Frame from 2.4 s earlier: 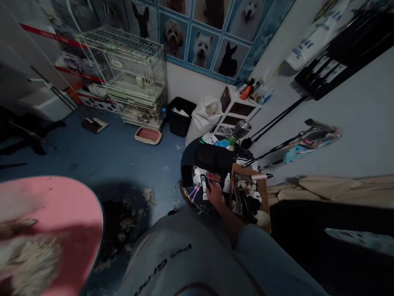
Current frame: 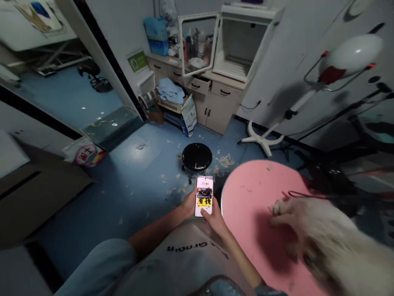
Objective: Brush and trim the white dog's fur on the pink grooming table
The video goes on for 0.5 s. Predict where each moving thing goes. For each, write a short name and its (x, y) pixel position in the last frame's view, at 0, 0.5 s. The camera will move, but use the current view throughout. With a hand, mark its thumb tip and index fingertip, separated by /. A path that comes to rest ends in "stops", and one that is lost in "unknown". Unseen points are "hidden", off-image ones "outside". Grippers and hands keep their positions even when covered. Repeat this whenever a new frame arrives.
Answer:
smartphone: (204, 197) (165, 136)
left hand: (199, 188)/(206, 190) (159, 132)/(166, 131)
right hand: (201, 210)/(206, 194) (165, 142)/(168, 136)

